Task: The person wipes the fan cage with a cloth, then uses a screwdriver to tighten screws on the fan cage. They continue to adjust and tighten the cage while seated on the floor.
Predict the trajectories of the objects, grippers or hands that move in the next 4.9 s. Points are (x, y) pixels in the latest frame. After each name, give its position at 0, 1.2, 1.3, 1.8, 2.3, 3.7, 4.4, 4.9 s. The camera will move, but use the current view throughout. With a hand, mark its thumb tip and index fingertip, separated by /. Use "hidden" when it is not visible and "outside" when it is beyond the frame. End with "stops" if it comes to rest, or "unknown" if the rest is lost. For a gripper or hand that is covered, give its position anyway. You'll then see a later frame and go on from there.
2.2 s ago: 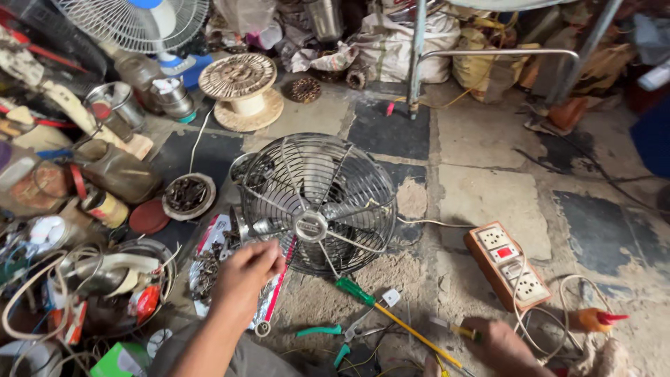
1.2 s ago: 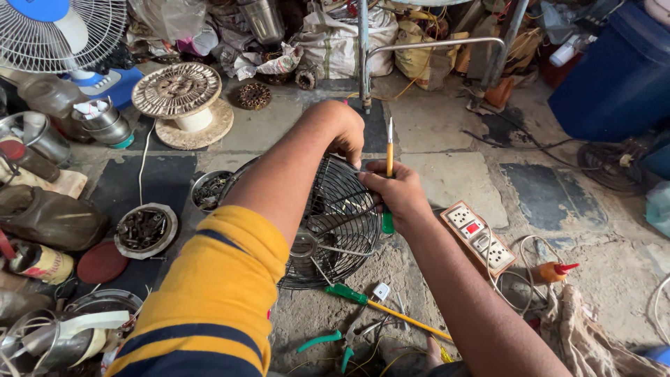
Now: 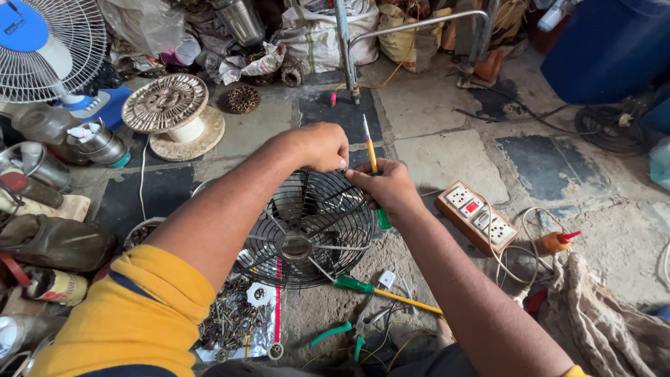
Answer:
black wire cage fan: (301, 222) (297, 221) (298, 219) (317, 217) (319, 218) (325, 218) (330, 216) (331, 215)
short green-handled yellow screwdriver: (375, 173) (389, 182) (388, 179) (386, 167) (381, 166) (380, 169) (388, 161) (396, 158)
left hand: (341, 167)/(341, 163) (311, 141)/(308, 140) (319, 142)/(319, 141) (332, 140)/(323, 140) (334, 140)/(327, 140) (342, 143)/(332, 141) (342, 134)/(336, 131) (340, 132)/(341, 132)
right hand: (347, 174)/(355, 174) (376, 188)/(381, 168) (386, 187)/(386, 167) (393, 178)/(389, 161) (389, 177)/(380, 162) (378, 171)/(379, 161) (378, 168)/(385, 156) (386, 170)/(410, 158)

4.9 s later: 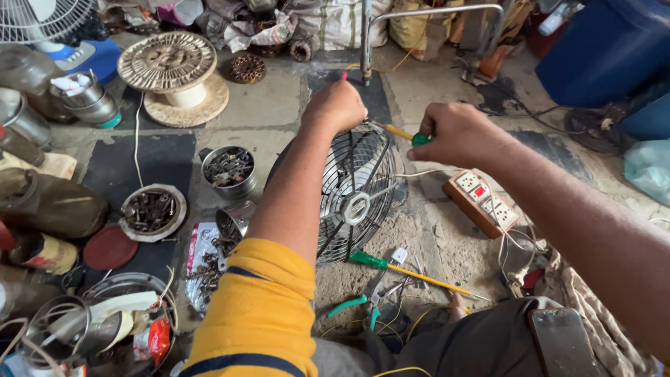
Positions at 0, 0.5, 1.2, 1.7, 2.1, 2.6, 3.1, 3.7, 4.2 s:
right hand: (408, 149)/(429, 140) (411, 130)/(419, 130) (407, 142)/(416, 127) (410, 143)/(418, 133) (413, 142)/(417, 130) (412, 148)/(411, 134) (410, 130)/(418, 138) (413, 135)/(420, 138) (417, 136)/(423, 128)

